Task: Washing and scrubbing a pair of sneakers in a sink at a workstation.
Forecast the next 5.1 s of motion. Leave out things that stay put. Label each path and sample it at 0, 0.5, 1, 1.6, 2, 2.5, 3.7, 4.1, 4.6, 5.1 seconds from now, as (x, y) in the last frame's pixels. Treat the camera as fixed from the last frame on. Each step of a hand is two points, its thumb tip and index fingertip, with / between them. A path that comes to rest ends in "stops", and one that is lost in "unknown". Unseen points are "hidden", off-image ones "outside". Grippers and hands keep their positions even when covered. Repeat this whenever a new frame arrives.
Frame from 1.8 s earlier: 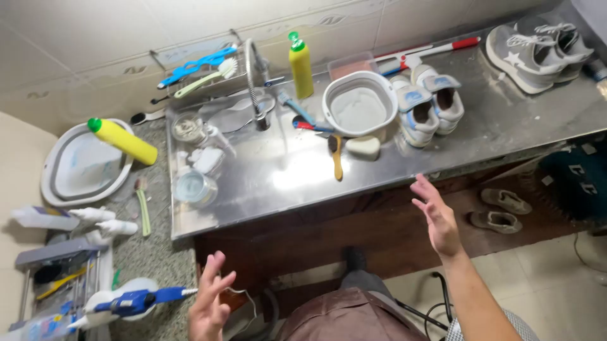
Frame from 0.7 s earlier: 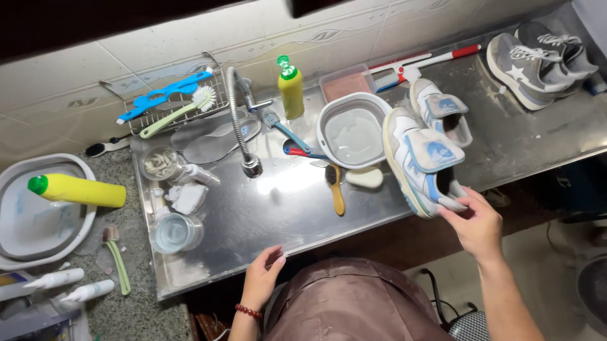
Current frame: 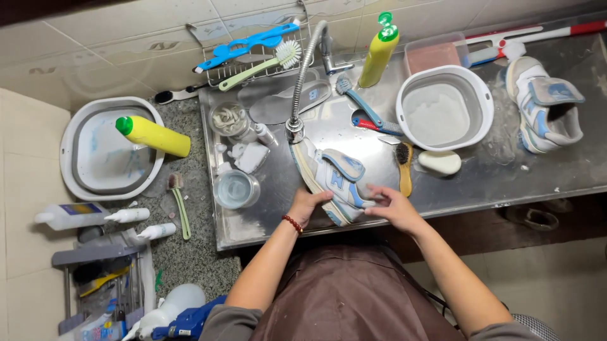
white and blue sneaker: (332, 182) (294, 169) (292, 137) (286, 160) (311, 157) (315, 165) (322, 170) (317, 170) (335, 160) (361, 163)
flexible chrome faucet: (303, 78) (313, 80) (339, 88) (339, 83) (346, 81) (346, 78) (345, 85) stops
left hand: (330, 193)/(327, 180) (304, 188)/(280, 177) (305, 171)/(276, 148) (299, 187)/(283, 170) (320, 189)/(296, 167) (327, 193)/(309, 171) (328, 198)/(308, 177) (331, 189)/(313, 177) (343, 187)/(336, 178) (351, 188)/(353, 171)
right hand: (369, 210)/(371, 199) (294, 119)/(294, 120) (349, 102)/(338, 93) (345, 75)/(350, 57) (352, 144)/(345, 124) (341, 139)/(335, 116) (361, 147)/(352, 145) (356, 144)/(345, 139) (368, 144)/(363, 142) (378, 179)/(389, 156)

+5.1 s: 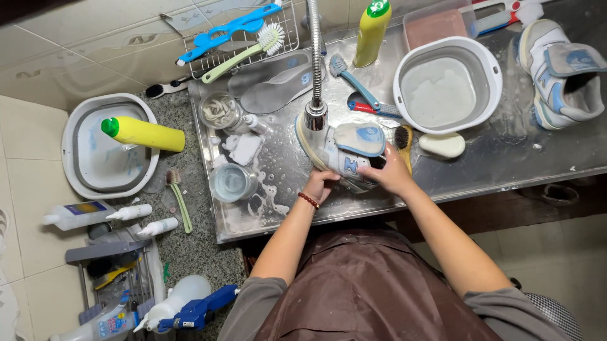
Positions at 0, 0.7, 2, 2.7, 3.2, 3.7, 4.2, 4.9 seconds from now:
white and blue sneaker: (343, 150) (344, 162) (334, 159) (338, 169) (340, 174) (332, 176) stops
left hand: (336, 175)/(339, 157) (293, 149)/(308, 136) (328, 158)/(314, 140) (311, 144)/(311, 147) (308, 150)/(314, 151) (301, 157)/(305, 156) (312, 159)/(313, 156) (311, 155)/(311, 153)
right hand: (360, 168)/(373, 141) (373, 187)/(375, 156) (360, 159)/(362, 153) (363, 164)/(365, 159) (357, 169)/(360, 155) (317, 153)/(312, 152) (313, 142)/(311, 146) (312, 145)/(311, 150)

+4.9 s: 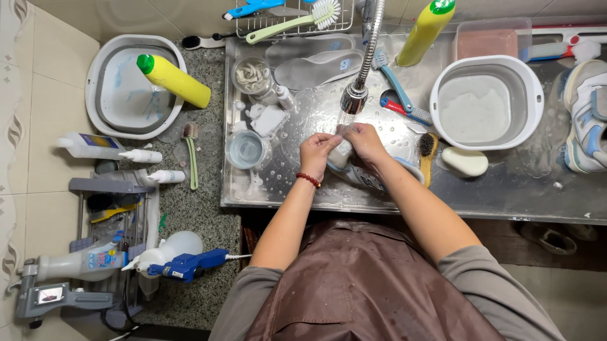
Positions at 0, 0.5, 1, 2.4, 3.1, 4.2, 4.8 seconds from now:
white and blue sneaker: (355, 166) (351, 161) (356, 160) (327, 127) (335, 120) (361, 116) (354, 107)
left hand: (336, 138)/(336, 137) (325, 134)/(328, 138) (336, 140)/(338, 146) (328, 155)/(312, 128) (333, 144)/(326, 116) (349, 140)/(349, 134) (337, 134)/(336, 132)
right hand: (341, 128)/(337, 134) (337, 143)/(336, 134) (349, 144)/(344, 137) (345, 148)/(341, 149) (331, 167)/(324, 164) (368, 140)/(376, 115) (361, 137)/(371, 114)

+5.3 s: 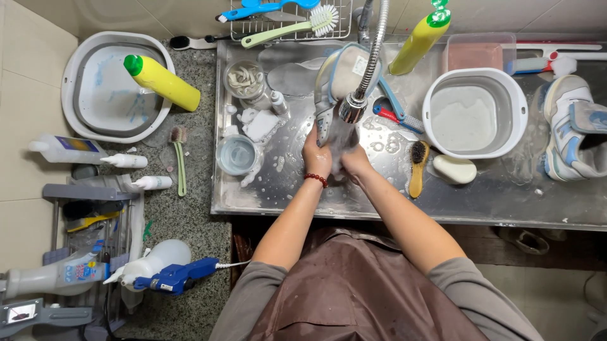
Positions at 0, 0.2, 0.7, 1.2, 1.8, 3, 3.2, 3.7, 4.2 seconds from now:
white and blue sneaker: (341, 99) (341, 93) (333, 117) (340, 126) (346, 134) (336, 158) (337, 161) (342, 160) (357, 139)
left hand: (328, 140)/(317, 121) (338, 146)/(310, 116) (326, 156)/(306, 129) (330, 143)/(332, 139) (348, 173)/(326, 146) (310, 137)/(332, 143) (315, 136)/(337, 142) (328, 133)/(348, 142) (300, 128)/(316, 127)
right hand: (338, 154)/(337, 141) (336, 150)/(334, 144) (352, 137)/(351, 141) (345, 154)/(340, 148) (369, 135)/(356, 134) (351, 114)/(351, 105) (353, 109)/(350, 108) (366, 115)/(369, 107) (413, 123)/(412, 119)

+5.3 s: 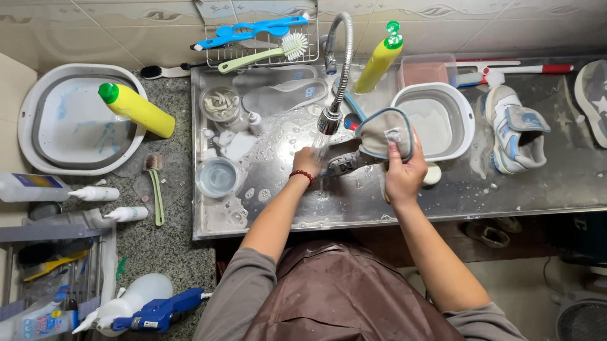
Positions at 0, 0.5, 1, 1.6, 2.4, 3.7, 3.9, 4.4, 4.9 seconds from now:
white and blue sneaker: (365, 148) (366, 149) (366, 162) (311, 167) (306, 170) (315, 176) (329, 170) (304, 171) (275, 167)
left hand: (322, 157)/(321, 155) (321, 152)/(327, 144) (316, 153)/(324, 154) (274, 170)/(280, 170) (264, 175)/(274, 176) (286, 184)/(282, 176) (289, 170)/(286, 168) (273, 177)/(268, 173) (248, 197)/(239, 179)
right hand: (395, 142)/(407, 128) (399, 170)/(397, 148) (427, 177)/(415, 157) (350, 168)/(351, 157) (324, 108)/(325, 97) (353, 134)/(341, 137) (370, 125)/(357, 126) (338, 100)/(334, 77) (344, 97)/(343, 73)

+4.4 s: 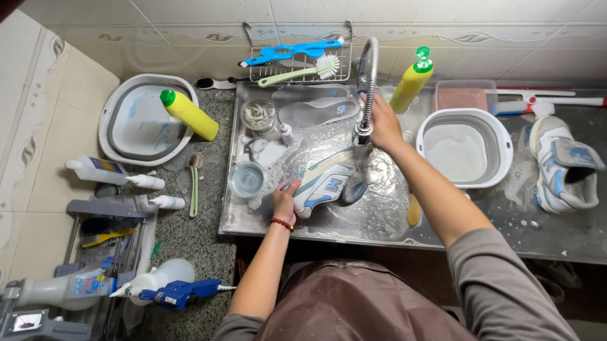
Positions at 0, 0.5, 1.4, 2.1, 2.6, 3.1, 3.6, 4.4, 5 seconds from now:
white and blue sneaker: (327, 178) (299, 169) (308, 176) (311, 179) (310, 173) (316, 176) stops
flexible chrome faucet: (370, 90) (367, 88) (364, 90) (368, 89) (369, 84) (376, 91) (376, 91) (376, 91) (365, 107)
red and blue handled brush: (388, 147) (388, 147) (386, 156) (374, 99) (370, 97) (373, 173) (374, 185) (376, 171) (376, 186)
left hand: (298, 180)/(295, 177) (272, 192)/(266, 177) (271, 184)/(281, 181) (273, 201)/(296, 210) (294, 204)/(279, 193) (373, 143)/(365, 119) (370, 143)/(367, 138) (349, 125)/(351, 128) (375, 105)/(378, 90)
right hand: (366, 115)/(365, 93) (373, 113)/(375, 91) (387, 155)/(388, 148) (368, 111)/(365, 87) (366, 100)/(366, 88) (372, 157)/(365, 161) (370, 161)/(364, 155) (379, 160)/(368, 155) (379, 176)/(374, 163)

